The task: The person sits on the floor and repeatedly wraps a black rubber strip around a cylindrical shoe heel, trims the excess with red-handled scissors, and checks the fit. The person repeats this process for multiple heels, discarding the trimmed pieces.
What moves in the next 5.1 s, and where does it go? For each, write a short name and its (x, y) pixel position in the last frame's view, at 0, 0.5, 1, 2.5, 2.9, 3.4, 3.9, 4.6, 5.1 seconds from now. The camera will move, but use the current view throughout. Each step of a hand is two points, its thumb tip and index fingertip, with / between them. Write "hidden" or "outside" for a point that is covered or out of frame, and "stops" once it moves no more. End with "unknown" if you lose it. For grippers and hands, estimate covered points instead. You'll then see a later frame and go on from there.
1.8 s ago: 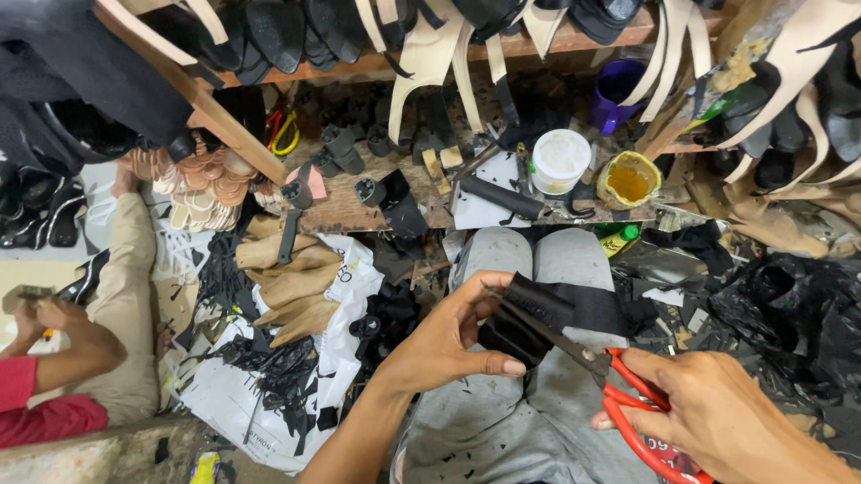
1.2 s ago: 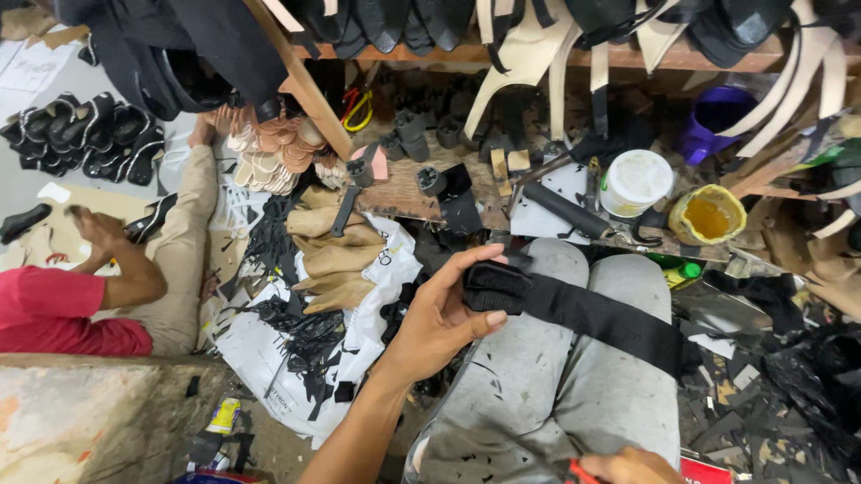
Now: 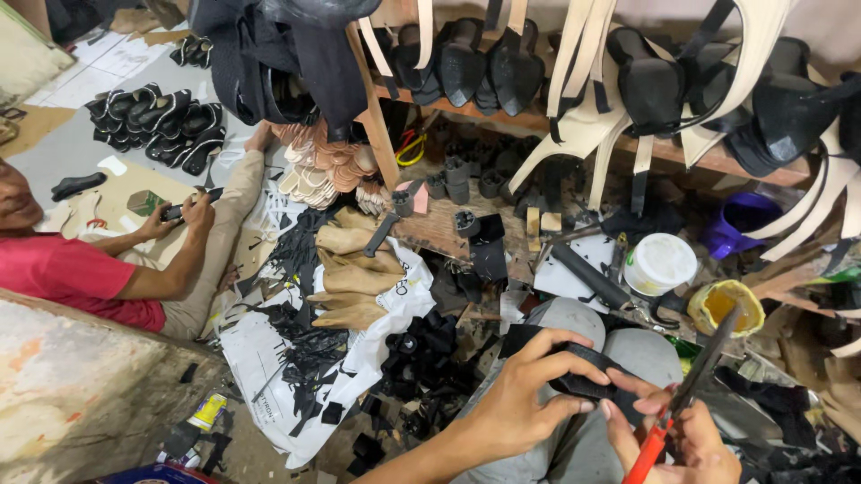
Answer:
black wrapped shoe heel: (581, 371) (599, 387) (544, 323) (542, 293) (539, 297) (597, 349) (598, 367) (596, 346) (528, 284)
red-handled scissors: (669, 414) (712, 392) (669, 395) (614, 405) (611, 399) (764, 406) (692, 390) (721, 360) (640, 392)
left hand: (587, 410)/(597, 381) (597, 435)/(593, 344) (542, 346)/(543, 290) (542, 318)/(533, 264) (536, 317)/(525, 263) (590, 381)/(596, 329) (602, 398)/(617, 357) (600, 377)/(589, 310) (517, 309)/(497, 237)
right hand: (609, 410)/(646, 402) (635, 397)/(670, 382) (620, 425)/(640, 406) (580, 445)/(627, 396) (585, 444)/(633, 403) (659, 400)/(703, 401) (633, 398)/(672, 382) (654, 376)/(681, 365) (623, 439)/(661, 382)

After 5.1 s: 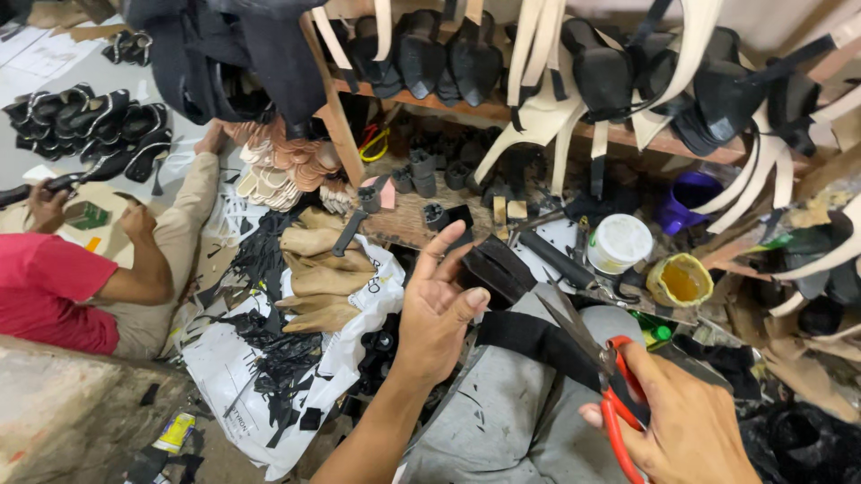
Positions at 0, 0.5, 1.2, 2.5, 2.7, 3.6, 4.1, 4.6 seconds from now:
black wrapped shoe heel: (495, 272) (509, 285) (507, 285) (512, 294) (515, 295) (526, 298) (578, 336) (564, 315)
red-handled scissors: (605, 367) (592, 366) (590, 369) (587, 362) (589, 363) (553, 446) outside outside
left hand: (486, 297)/(463, 228) (506, 312)/(475, 235) (504, 310)/(474, 233) (511, 317)/(481, 240) (512, 318)/(482, 240) (524, 336)/(516, 265) (562, 349)/(565, 313) (562, 338)/(549, 299)
right hand: (593, 413)/(624, 355) (569, 414)/(612, 370) (570, 417)/(614, 386) (561, 408)/(609, 378) (562, 407)/(610, 377) (531, 442)/(528, 399) (575, 351)/(578, 304) (616, 340)/(609, 317)

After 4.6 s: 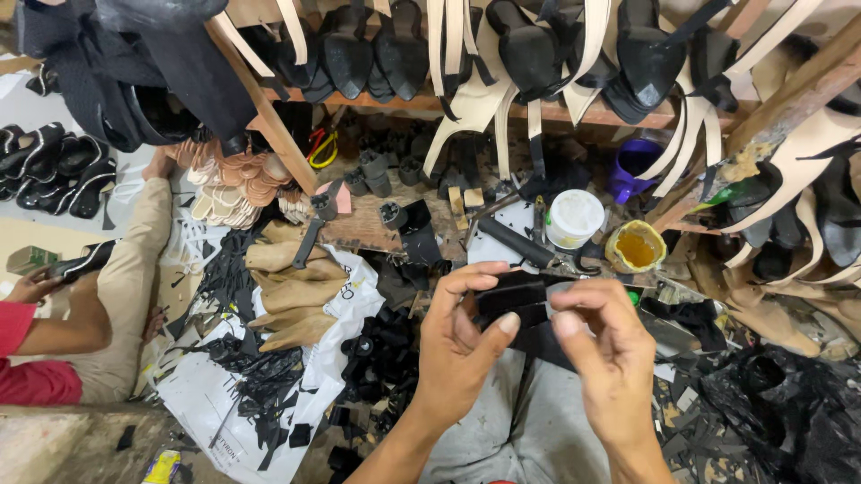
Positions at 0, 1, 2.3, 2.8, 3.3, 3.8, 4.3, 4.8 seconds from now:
black wrapped shoe heel: (513, 300) (512, 311) (513, 315) (515, 314) (493, 307) (437, 283) (456, 306) (461, 309)
red-handled scissors: outside outside outside outside outside (519, 481) (553, 381) (529, 354)
left hand: (513, 323)/(497, 286) (509, 318)/(506, 293) (516, 332)/(508, 296) (513, 331)/(510, 297) (474, 302)/(489, 285) (409, 278)/(425, 254) (425, 308)/(452, 270) (443, 319)/(455, 279)
right hand: (565, 317)/(558, 295) (523, 321)/(520, 282) (526, 329)/(513, 288) (538, 332)/(520, 291) (544, 338)/(528, 324) (535, 463)/(539, 450) (533, 419)/(556, 373) (511, 391)/(533, 356)

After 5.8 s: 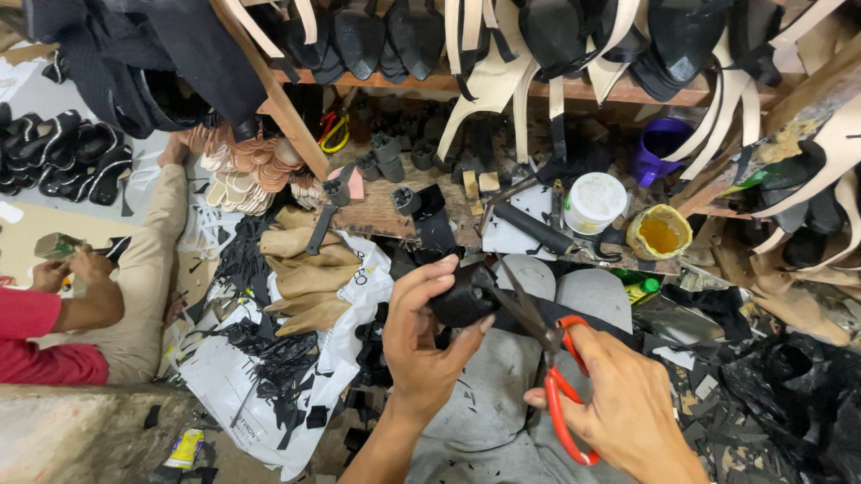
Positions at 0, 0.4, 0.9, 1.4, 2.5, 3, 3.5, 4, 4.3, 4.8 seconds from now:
black wrapped shoe heel: (464, 296) (467, 301) (468, 301) (460, 301) (515, 318) (482, 291) (466, 287) stops
red-handled scissors: (552, 344) (540, 348) (542, 342) (575, 331) (645, 322) (560, 334) (536, 343) (540, 350) (530, 345) (546, 352)
left hand: (488, 321)/(451, 279) (492, 322)/(453, 292) (493, 320)/(456, 297) (489, 328)/(444, 276) (510, 350)/(503, 329) (451, 309)/(458, 268) (457, 310)/(447, 269) (467, 306)/(444, 263) (481, 319)/(443, 277) (481, 320)/(444, 284)
right hand: (525, 393)/(566, 326) (516, 395)/(556, 344) (515, 397)/(558, 323) (562, 359)/(557, 361) (546, 356)/(575, 341) (533, 362)/(562, 342) (509, 380)/(544, 340) (514, 389)/(547, 343) (511, 391)/(544, 333) (520, 395)/(552, 335)

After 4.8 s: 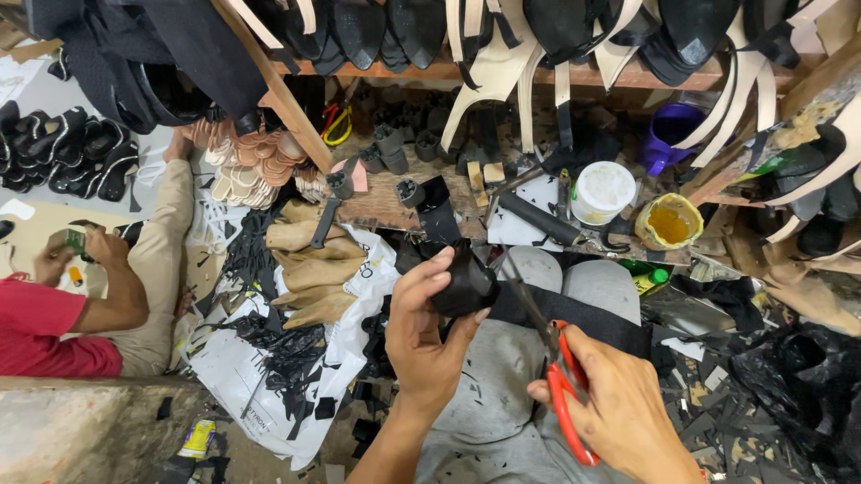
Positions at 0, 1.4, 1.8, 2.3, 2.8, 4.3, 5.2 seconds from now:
black wrapped shoe heel: (465, 282) (539, 344) (542, 337) (560, 328) (554, 320) (527, 306) (527, 308)
red-handled scissors: (553, 344) (505, 465) stops
left hand: (487, 312)/(448, 276) (520, 378)/(528, 305) (539, 372)/(531, 306) (585, 369)/(545, 304) (576, 348)/(535, 293) (544, 337)/(526, 275) (546, 337)/(516, 277)
right hand: (526, 387)/(559, 327) (566, 322)/(525, 302) (573, 320)/(529, 298) (591, 309)/(555, 290) (575, 302)/(553, 267) (560, 274)/(528, 262) (557, 282)/(521, 271)

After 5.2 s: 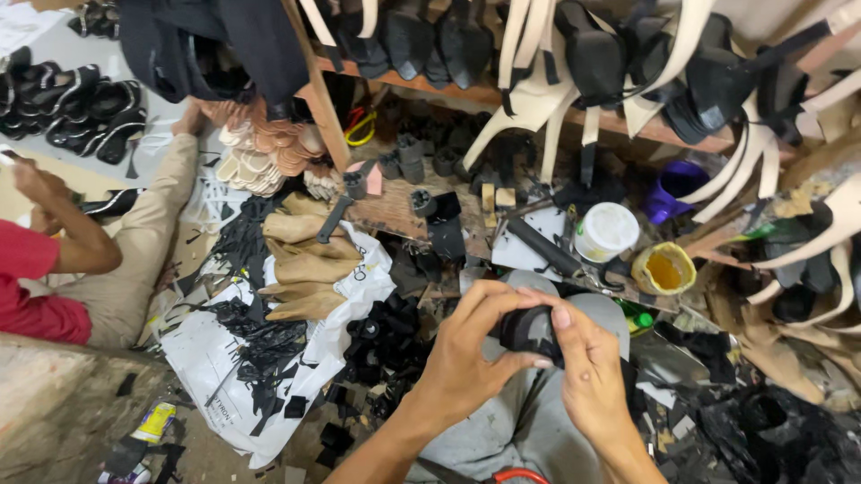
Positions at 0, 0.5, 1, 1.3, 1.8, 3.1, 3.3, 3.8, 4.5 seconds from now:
black wrapped shoe heel: (533, 332) (518, 311) (526, 309) (535, 320) (533, 324) (541, 319) (533, 319) (527, 310) (533, 299)
left hand: (548, 363)/(529, 300) (543, 338)/(508, 281) (497, 307)/(515, 269) (513, 318)/(521, 288) (499, 307)/(527, 284) (530, 318)/(545, 292) (527, 316)/(541, 297) (507, 292)/(524, 279) (513, 311)/(520, 272)
right hand: (565, 312)/(529, 296) (558, 338)/(540, 284) (562, 313)/(538, 278) (573, 306)/(530, 287) (525, 353)/(536, 286) (564, 310)/(537, 300) (547, 311)/(533, 304) (540, 321)/(527, 285) (541, 303)/(531, 277)

